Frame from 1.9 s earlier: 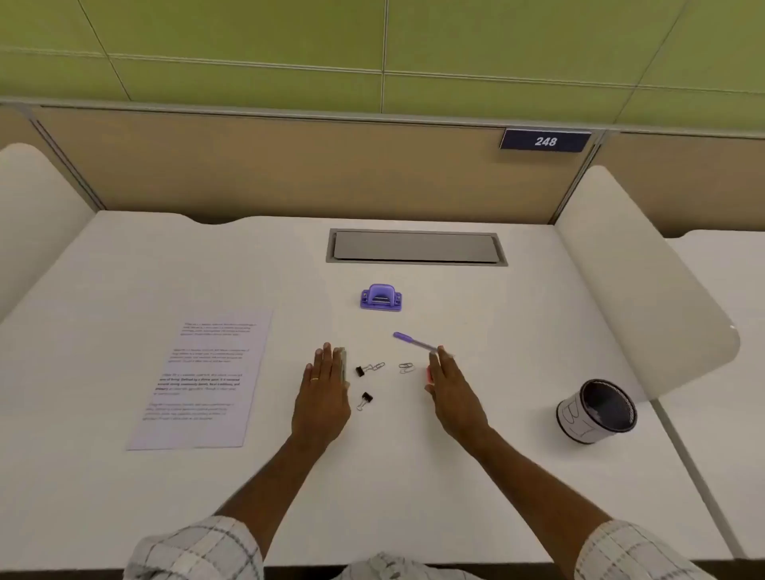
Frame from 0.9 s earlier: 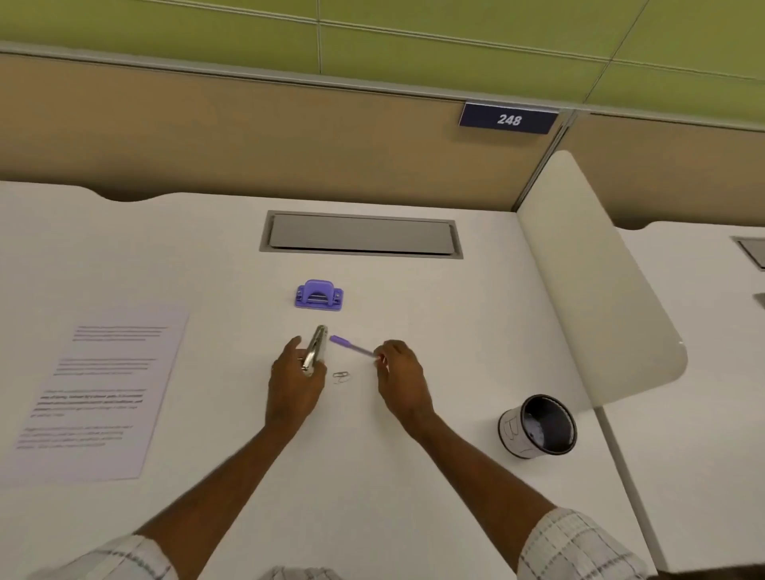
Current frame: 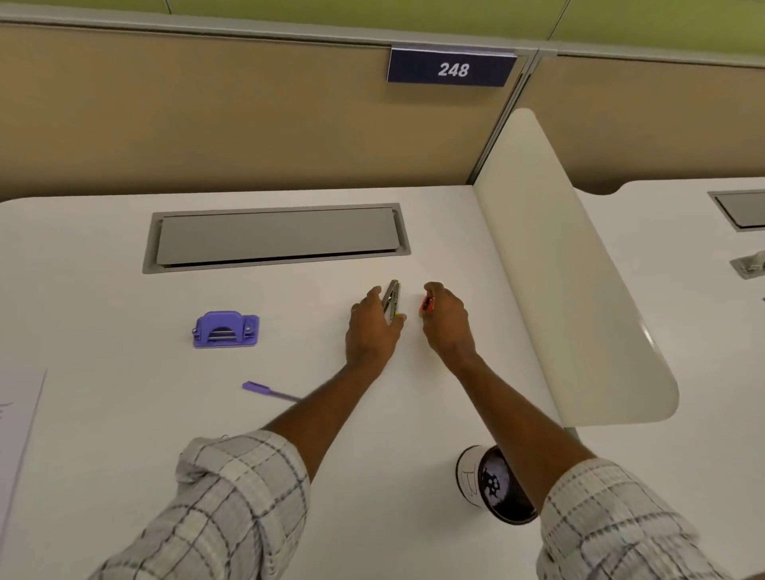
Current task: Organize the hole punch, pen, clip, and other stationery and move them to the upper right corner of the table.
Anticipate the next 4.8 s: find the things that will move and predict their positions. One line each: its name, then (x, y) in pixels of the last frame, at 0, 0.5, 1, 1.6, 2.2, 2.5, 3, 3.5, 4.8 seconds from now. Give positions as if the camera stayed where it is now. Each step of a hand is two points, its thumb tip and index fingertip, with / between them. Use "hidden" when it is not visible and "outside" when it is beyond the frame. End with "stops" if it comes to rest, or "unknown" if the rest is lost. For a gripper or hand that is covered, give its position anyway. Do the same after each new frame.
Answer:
grey and green stapler: (391, 300) (404, 294) stops
purple-capped pen: (279, 395) (279, 395) (279, 395) (280, 395) (300, 404) (298, 404) (314, 394) (425, 326) (439, 306)
black binder clip: (190, 455) (190, 455) (190, 455) (190, 455) (169, 463) (158, 489) (229, 448) (296, 409) (372, 311)
black binder clip: (201, 494) (201, 494) (201, 494) (201, 494) (201, 494) (201, 494) (259, 442) (316, 392) (380, 302)
left hand: (404, 312)/(376, 287) (403, 313)/(386, 290) (292, 370)/(280, 343) (179, 476)/(177, 443) (172, 471)/(184, 449) (177, 490)/(176, 497) (196, 477)/(191, 483) (298, 395)/(319, 383) (356, 327)/(347, 298)
right hand: (429, 309)/(429, 287) (430, 308)/(430, 279) (369, 335)/(374, 310) (300, 417)/(294, 395) (327, 431)/(313, 410) (324, 434)/(310, 413) (334, 422)/(324, 404) (435, 355)/(431, 345) (415, 323)/(428, 293)

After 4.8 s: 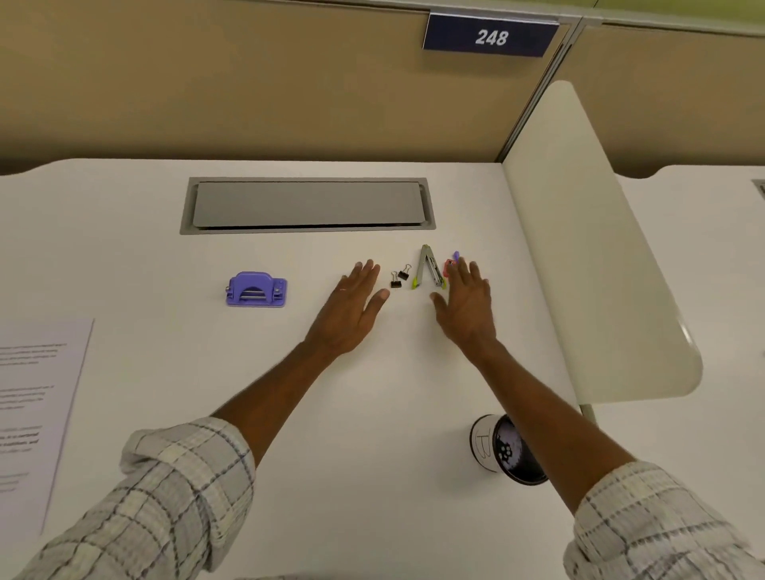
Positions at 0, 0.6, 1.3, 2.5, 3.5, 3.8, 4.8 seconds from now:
metal paper clip: (247, 392) (247, 392) (236, 398) (271, 366) (381, 320) (391, 317) (423, 309)
metal paper clip: (285, 387) (285, 387) (282, 386) hidden hidden (435, 329) (435, 329)
pale paper clip: hidden hidden hidden (289, 420) hidden hidden (427, 297)
left hand: (381, 294)/(372, 267) (243, 398)/(250, 364) (245, 396)/(246, 396) (265, 365)/(275, 366) (378, 300)/(389, 312) (410, 285)/(417, 294) (320, 355)/(307, 313)
right hand: (437, 295)/(452, 266) (293, 398)/(293, 369) (299, 388)/(296, 387) (294, 420)/(302, 422) (433, 326)/(418, 326) (450, 307)/(443, 311) (364, 353)/(392, 323)

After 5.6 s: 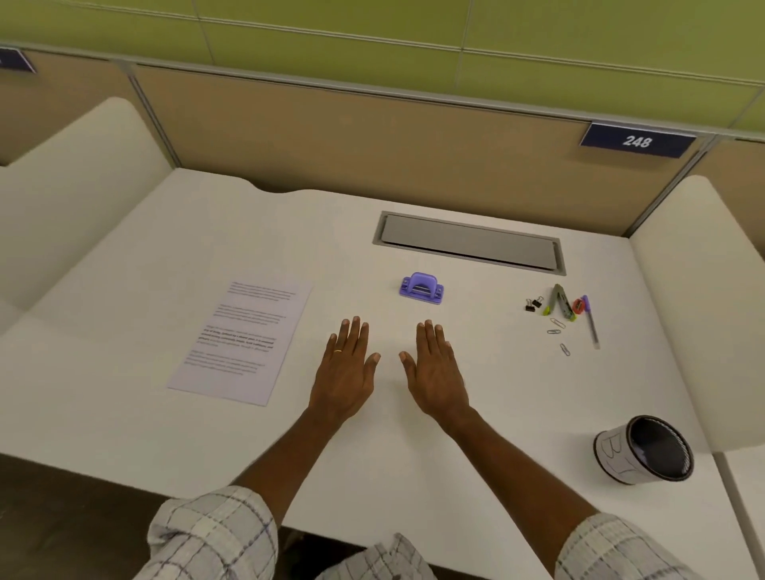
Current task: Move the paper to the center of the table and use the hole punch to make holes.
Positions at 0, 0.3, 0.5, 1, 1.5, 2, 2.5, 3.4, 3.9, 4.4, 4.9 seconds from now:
printed paper sheets: (241, 337) (241, 337) (241, 337) (241, 337) (241, 337) (249, 336) (250, 328) (248, 319) (301, 346) (363, 364) (400, 350)
left hand: (377, 353)/(363, 322) (309, 369)/(298, 343) (265, 378)/(250, 350) (209, 382)/(172, 367) (217, 377)/(194, 362) (230, 379)/(208, 361) (229, 378)/(207, 362) (187, 362)/(188, 352) (226, 374)/(232, 363) (288, 356)/(299, 351) (335, 331)/(340, 332)
right hand: (404, 352)/(425, 324) (342, 364)/(365, 334) (300, 366)/(323, 333) (245, 344)/(262, 310) (259, 297)/(266, 273) (270, 297)/(282, 271) (260, 277)/(269, 276) (268, 272)/(284, 277) (344, 304)/(343, 305) (423, 350)/(425, 348) (468, 354)/(468, 348)

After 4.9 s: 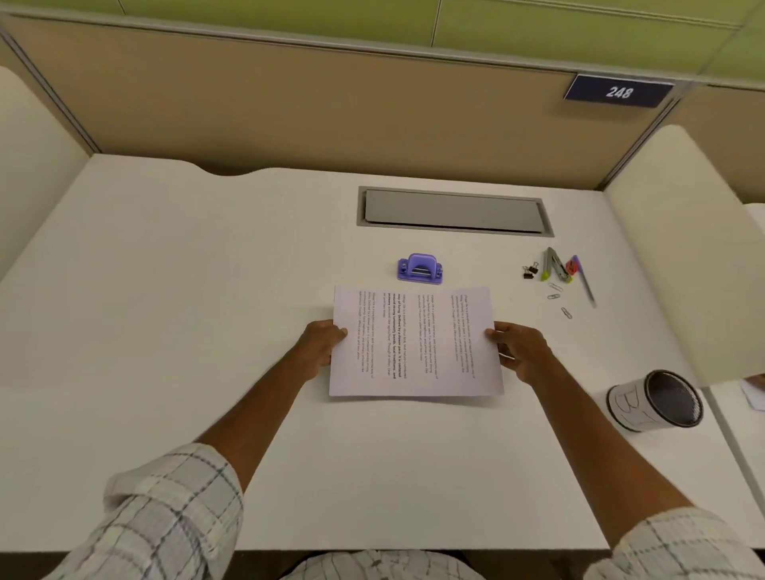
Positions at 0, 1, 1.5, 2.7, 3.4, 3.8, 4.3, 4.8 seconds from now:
printed paper sheets: (415, 341) (421, 321) (421, 315) stops
left hand: (345, 333)/(349, 332) (359, 307)/(359, 304) (359, 300)/(357, 297) (436, 344)/(428, 313) stops
right hand: (486, 336)/(484, 328) (488, 317)/(486, 310) (487, 312)/(485, 306) (441, 283)/(431, 251) (431, 279)/(423, 245) (410, 275)/(422, 252) (403, 287)/(422, 255) (404, 285)/(420, 251)

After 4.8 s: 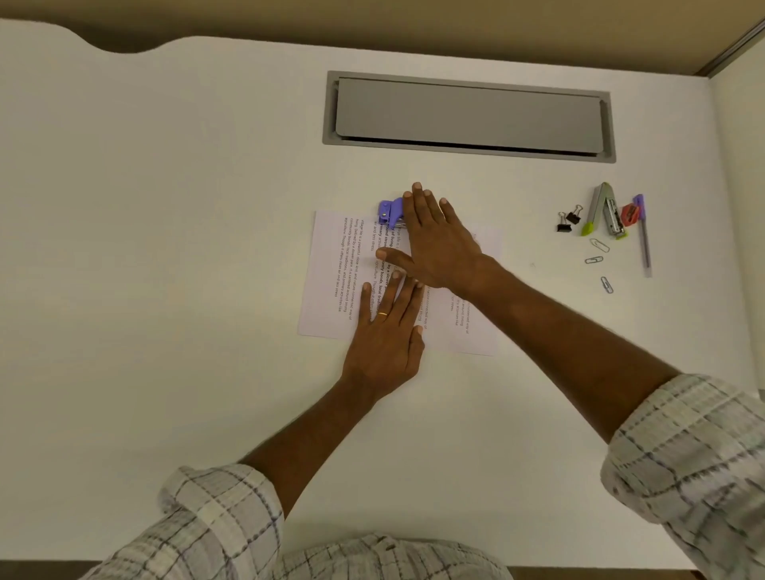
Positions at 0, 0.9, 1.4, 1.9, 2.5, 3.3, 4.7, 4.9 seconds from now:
printed paper sheets: (400, 281) (407, 283) (406, 286) (410, 306) (410, 354) (412, 290) (385, 415) (386, 406)
left hand: (422, 327)/(416, 286) (329, 260)/(302, 242) (319, 262)/(303, 251) (321, 271)/(303, 253) (406, 292)/(402, 287) (314, 303)/(326, 283) (284, 444)/(304, 410) (288, 447)/(303, 415)
right hand: (381, 250)/(411, 193) (489, 269)/(504, 274) (496, 276)/(505, 271) (495, 298)/(494, 285) (490, 300)/(485, 294) (511, 322)/(508, 302) (468, 465)/(455, 441) (475, 459)/(462, 438)

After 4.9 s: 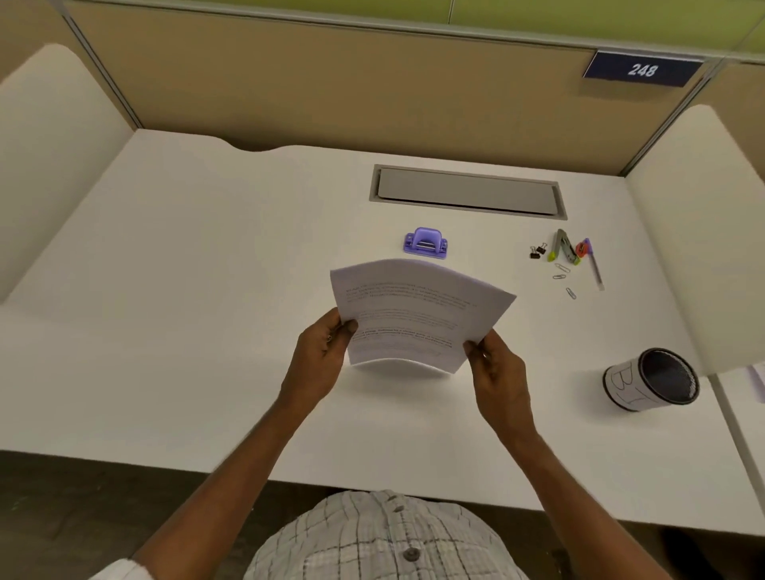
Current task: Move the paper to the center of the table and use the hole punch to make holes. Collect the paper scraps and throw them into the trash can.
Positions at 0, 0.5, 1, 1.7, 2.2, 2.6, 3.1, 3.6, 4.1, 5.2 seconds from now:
printed paper sheets: (412, 318) (400, 269) (300, 304) (260, 315) stops
small paper scraps: hidden hidden hidden (408, 331) (408, 331) (408, 331) (408, 331) hidden hidden (517, 335)
left hand: (351, 324)/(362, 306) (345, 278)/(345, 266) (251, 290)/(254, 279) (216, 289)/(218, 285) (219, 292)/(210, 277) (341, 345)/(342, 317) (367, 333)/(362, 307) stops
right hand: (472, 347)/(463, 331) (471, 292)/(461, 283) (346, 304)/(345, 294) (289, 311)/(305, 305) (307, 313)/(318, 312) (416, 381)/(418, 364) (410, 376)/(429, 341) (433, 353)/(424, 337) (428, 355)/(430, 339) (521, 329)/(516, 329)

